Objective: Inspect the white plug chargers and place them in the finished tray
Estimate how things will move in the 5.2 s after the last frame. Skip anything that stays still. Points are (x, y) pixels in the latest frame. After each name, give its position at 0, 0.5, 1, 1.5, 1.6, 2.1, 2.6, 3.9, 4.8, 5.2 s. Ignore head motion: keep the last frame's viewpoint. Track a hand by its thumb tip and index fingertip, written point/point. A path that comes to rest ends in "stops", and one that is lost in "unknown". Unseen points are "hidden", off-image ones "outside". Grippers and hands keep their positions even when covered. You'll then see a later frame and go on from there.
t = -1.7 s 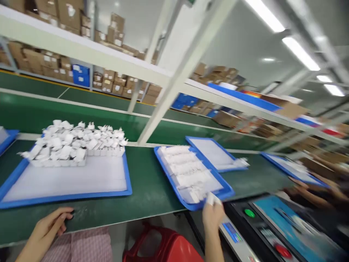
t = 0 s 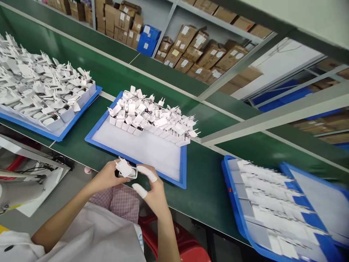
white plug charger: (125, 170) (126, 175) (126, 174) (127, 174) (126, 175) (126, 175) (126, 175) (127, 176) (129, 178) (131, 179)
right hand: (136, 179)/(138, 166) (135, 180)/(133, 174) (131, 179)/(132, 170) (131, 178)/(131, 169) (131, 178)/(130, 169) (133, 178)/(131, 170) (133, 177)/(131, 171) (135, 176)/(136, 173) (139, 175)/(136, 176) (129, 179)/(137, 166)

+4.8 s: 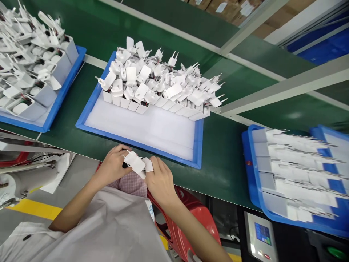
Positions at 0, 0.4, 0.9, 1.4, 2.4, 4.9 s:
white plug charger: (135, 163) (137, 163) (137, 163) (136, 165) (136, 168) (347, 222)
left hand: (131, 163)/(136, 159) (131, 164)/(136, 162) (137, 167)/(137, 163) (137, 166)/(137, 163) (130, 163)/(138, 158) (122, 154)/(120, 150)
right hand: (146, 163)/(142, 164) (134, 171)/(142, 155) (141, 168)/(136, 163) (141, 171)/(128, 158) (139, 164)/(139, 161) outside

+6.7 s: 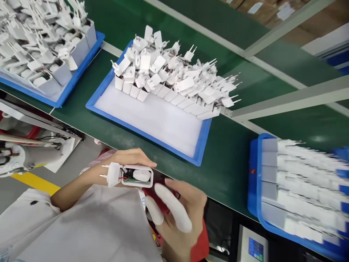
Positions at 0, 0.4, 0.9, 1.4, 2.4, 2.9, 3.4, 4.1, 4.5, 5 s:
white plug charger: (132, 175) (140, 178) (141, 175) (138, 174) (132, 176) (133, 176) (132, 169) (131, 168) (137, 157) (139, 152)
left hand: (144, 188)/(156, 170) (141, 178)/(150, 168) (143, 179)/(154, 167) (141, 180)/(151, 168) (137, 179)/(149, 168) (137, 176)/(149, 166) (135, 169)/(145, 163) (134, 174)/(144, 163) (138, 166)/(137, 161) (142, 157)/(138, 154)
right hand: (150, 196)/(158, 182) (151, 180)/(153, 170) (149, 178)/(149, 172) (147, 180)/(144, 174) (144, 178)/(147, 174) (148, 177)/(145, 169) (141, 171)/(141, 166) (139, 172)/(139, 166) (140, 171)/(155, 156) (145, 156)/(146, 151)

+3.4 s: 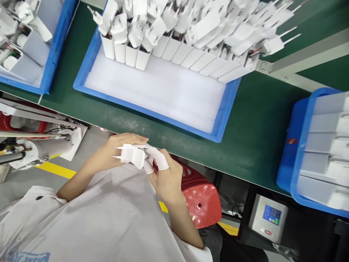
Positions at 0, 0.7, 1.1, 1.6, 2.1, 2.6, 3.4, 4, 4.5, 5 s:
white plug charger: (136, 154) (134, 153) (141, 140) (142, 133) (142, 136) (140, 133) (145, 134) (145, 132) stops
left hand: (139, 154)/(149, 147) (139, 160)/(149, 146) (143, 149)/(141, 145) (146, 139)/(142, 136) (145, 140)/(147, 134) (138, 136)/(147, 126) (139, 131)/(148, 127) (139, 129)/(148, 125) (140, 130)/(150, 123) (141, 126)/(146, 125)
right hand: (146, 155)/(145, 150) (143, 156)/(142, 151) (143, 156)/(161, 137) (149, 138)/(150, 132) (150, 140)/(144, 129) (148, 141)/(137, 133) (150, 135)/(152, 123) (152, 131)/(149, 121) (151, 129)/(152, 119) (154, 134)/(164, 125)

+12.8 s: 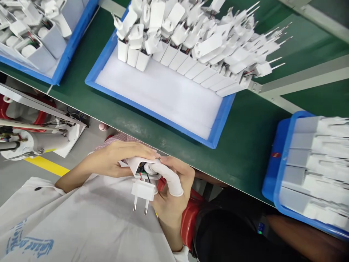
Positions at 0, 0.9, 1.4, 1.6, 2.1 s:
white plug charger: (144, 175) (141, 170) (143, 165) (143, 165) (145, 168)
left hand: (143, 172)/(160, 160) (140, 165)/(154, 156) (141, 160)/(156, 152) (142, 160)/(156, 150) (143, 162)/(159, 151)
right hand: (150, 173)/(155, 162) (147, 166)/(149, 158) (148, 161)/(155, 151) (150, 162)/(158, 150) (150, 165)/(160, 154)

